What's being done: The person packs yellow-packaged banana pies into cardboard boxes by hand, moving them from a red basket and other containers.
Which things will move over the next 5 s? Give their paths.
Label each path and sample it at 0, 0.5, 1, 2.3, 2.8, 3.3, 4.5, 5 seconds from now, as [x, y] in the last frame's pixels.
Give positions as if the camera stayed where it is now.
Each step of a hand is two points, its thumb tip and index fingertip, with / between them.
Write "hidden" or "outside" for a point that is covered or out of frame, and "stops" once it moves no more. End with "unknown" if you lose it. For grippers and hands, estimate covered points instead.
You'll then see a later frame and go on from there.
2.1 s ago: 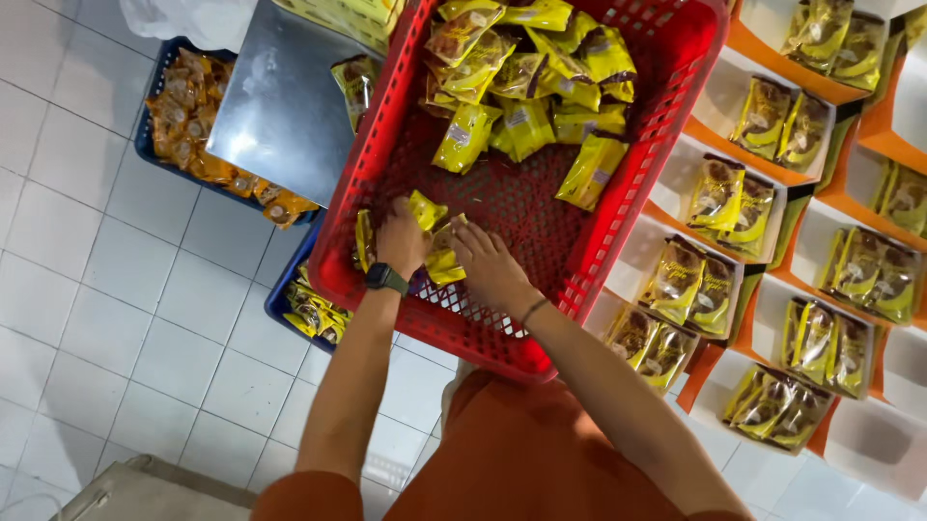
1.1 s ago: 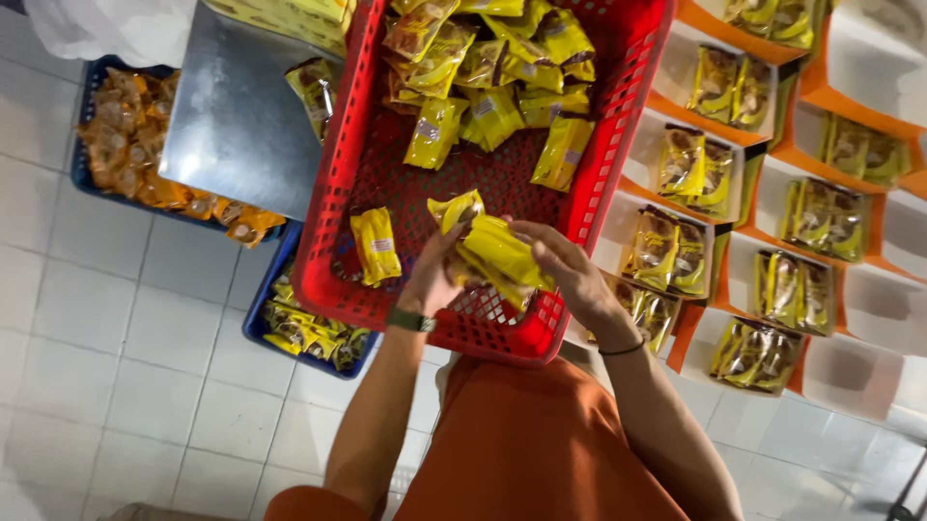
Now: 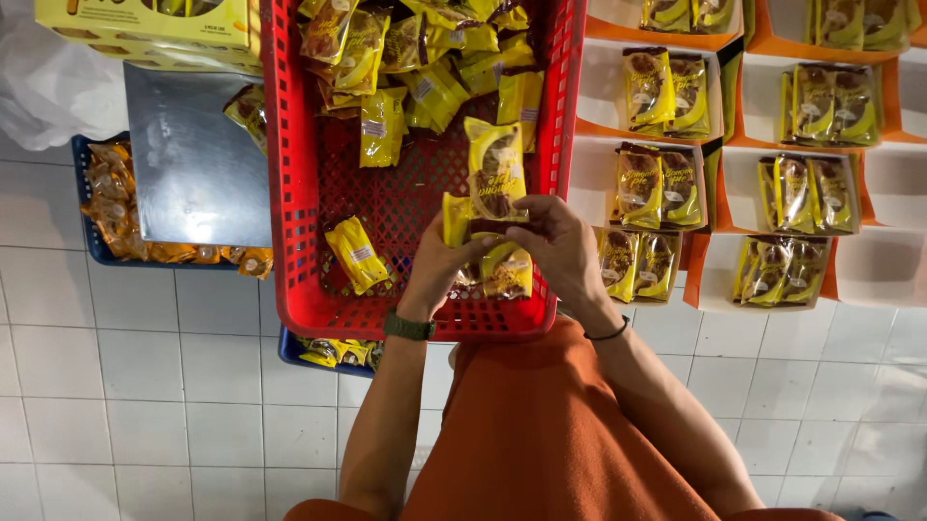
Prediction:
bunch of yellow banana pie packets: [466, 234] [444, 219] [432, 245] [345, 247] [356, 240] [371, 235] [459, 245] [430, 253]
yellow and brown chocolate pie packets: [495, 171] [510, 195] [511, 205] [484, 191] outside hidden hidden hidden
left hand: [505, 255]/[485, 224] [495, 247]/[467, 215] [493, 273]/[468, 231] [379, 248]/[352, 236] [389, 256]/[371, 262] [399, 242]/[385, 258] [472, 257]/[457, 241] [441, 255]/[436, 265]
right hand: [509, 244]/[522, 212] [532, 232]/[542, 206] [532, 261]/[524, 213] [472, 151]/[478, 167] outside outside [361, 116]/[404, 91] [404, 123]/[425, 83]

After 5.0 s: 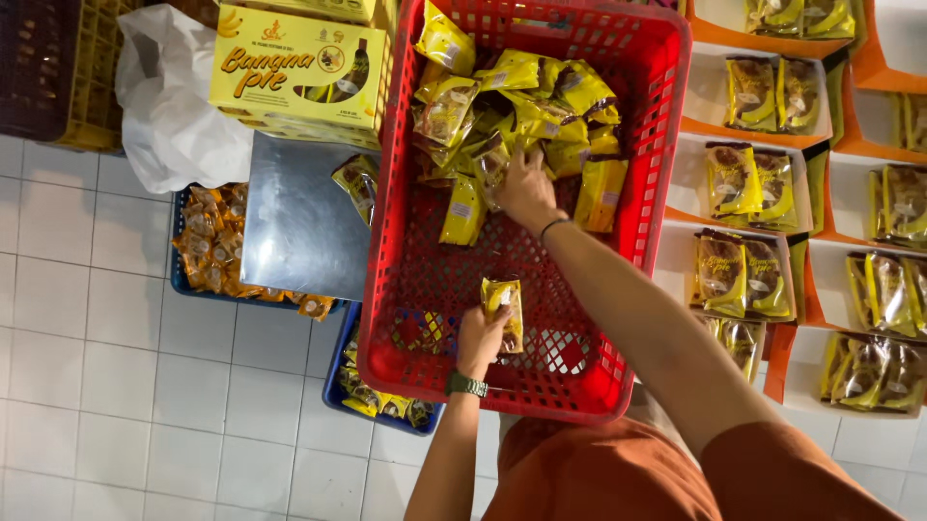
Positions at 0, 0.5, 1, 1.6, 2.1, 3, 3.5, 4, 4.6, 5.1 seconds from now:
bunch of yellow banana pie packets: [503, 311] [498, 303] [474, 302] [491, 303] [498, 301] [482, 301] [605, 306] [855, 177] [913, 34] outside
bunch of yellow banana pie packets: hidden [552, 262] [532, 272] [577, 300] [572, 295] [524, 311] [603, 307] outside outside outside
left hand: [515, 314]/[506, 323] [509, 310]/[484, 308] [475, 303]/[458, 303] [490, 301]/[477, 303] [494, 307]/[471, 297] [495, 310]/[468, 310] [615, 286]/[596, 291] [836, 183]/[833, 181] [901, 54]/[879, 59] outside/[925, 24]
right hand: [493, 188]/[517, 154] [536, 279]/[556, 276] [543, 281]/[527, 259] [558, 305]/[569, 304] [573, 300]/[573, 300] [524, 314]/[522, 319] [612, 309]/[597, 307] outside outside outside

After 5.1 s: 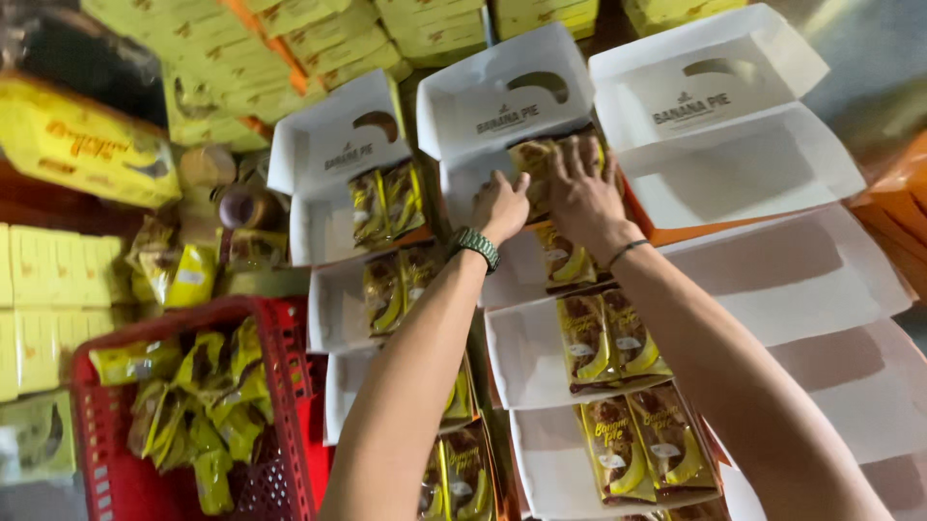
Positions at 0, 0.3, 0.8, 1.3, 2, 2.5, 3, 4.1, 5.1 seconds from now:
stack of yellow banana pie packets: hidden hidden hidden [206, 448] [246, 506] [252, 508] outside outside outside
stack of yellow banana pie packets: hidden hidden hidden hidden hidden hidden [231, 417] outside outside
left hand: [524, 190]/[518, 173] [318, 397]/[316, 380] [191, 384]/[216, 391] [204, 480]/[215, 454] outside/[249, 507] outside outside outside outside
right hand: [554, 197]/[555, 152] [491, 301]/[481, 285] [266, 393]/[231, 362] [251, 446]/[262, 399] outside outside [226, 455]/[217, 423] outside outside

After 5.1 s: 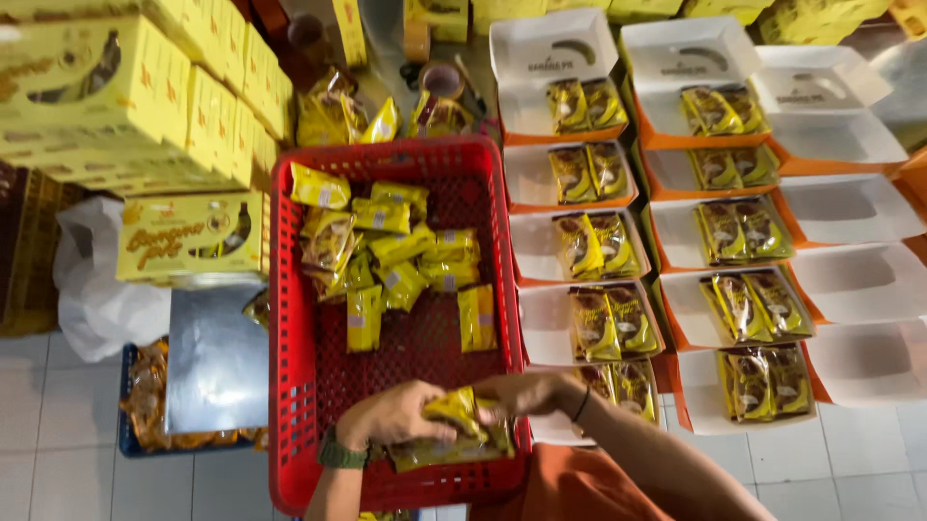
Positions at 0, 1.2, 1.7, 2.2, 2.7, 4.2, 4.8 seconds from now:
stack of yellow banana pie packets: [435, 439] [699, 371] [866, 380] [822, 368] [847, 368] [901, 378] [845, 372]
stack of yellow banana pie packets: [471, 415] [750, 367] [865, 372] [860, 359] [884, 353] outside [922, 358]
left hand: [456, 443]/[466, 436] [704, 372]/[688, 373] [889, 379]/[842, 384] [840, 374]/[801, 378] [859, 372]/[807, 362] [874, 338]/[853, 348] [873, 376]/[810, 373]
right hand: [482, 421]/[470, 432] [783, 394]/[745, 358] [891, 374]/[883, 362] [840, 386]/[868, 380] [911, 375]/[922, 372] [909, 394]/[890, 393] [897, 378]/[907, 380]

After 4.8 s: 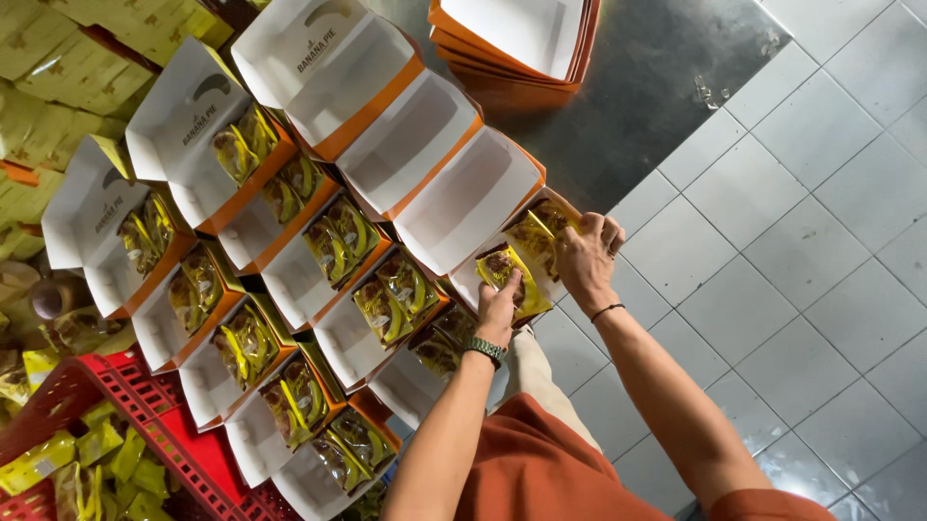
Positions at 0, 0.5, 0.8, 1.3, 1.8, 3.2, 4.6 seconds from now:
stack of yellow banana pie packets: [511, 281] [533, 257] [529, 242] [529, 253] stops
stack of yellow banana pie packets: [545, 234] [559, 230] [557, 222] [518, 256] hidden [555, 230] [555, 230]
left hand: [520, 279]/[499, 292] [526, 261]/[507, 266] [525, 265]/[520, 265] [173, 511]/[193, 482] [188, 519]/outside outside outside
right hand: [559, 250]/[567, 247] [577, 230]/[581, 222] [528, 261]/[528, 235] [449, 315]/[440, 302] [105, 518]/[113, 509] outside [178, 504]/[193, 484]

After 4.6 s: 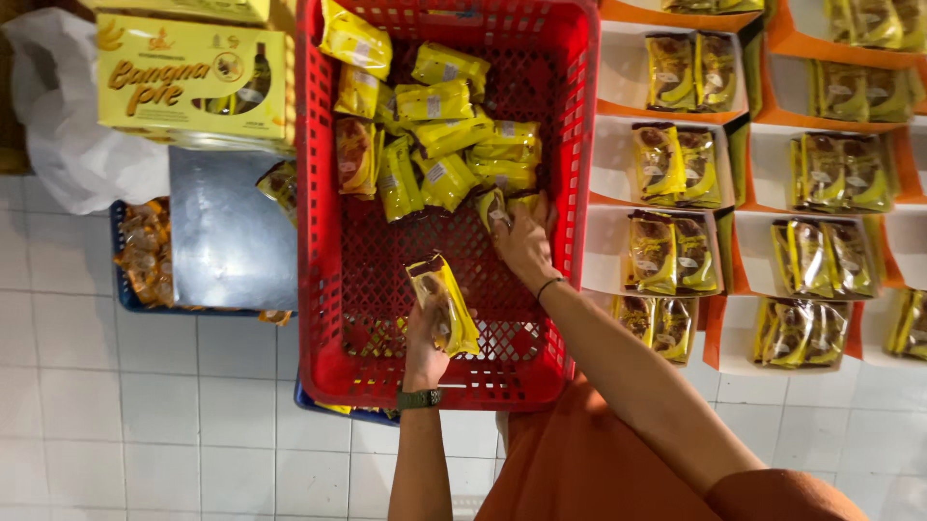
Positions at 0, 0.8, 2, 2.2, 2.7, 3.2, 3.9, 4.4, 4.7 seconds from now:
handful of yellow banana pie packets: [443, 304] [416, 311] [421, 301] [445, 292] [556, 275] [683, 269] outside outside outside
handful of yellow banana pie packets: [519, 211] [471, 284] [496, 256] [521, 257] [611, 255] [755, 284] outside outside outside
left hand: [438, 295]/[444, 285] [424, 326]/[416, 290] [441, 299]/[406, 280] [454, 297]/[437, 280] [495, 282]/[524, 253] [609, 269]/[627, 252] outside outside/[888, 250] outside/[903, 239]
right hand: [496, 224]/[515, 219] [494, 297]/[500, 294] [474, 257]/[488, 261] [529, 251]/[521, 258] [624, 255]/[607, 265] [773, 311]/[773, 309] outside outside outside

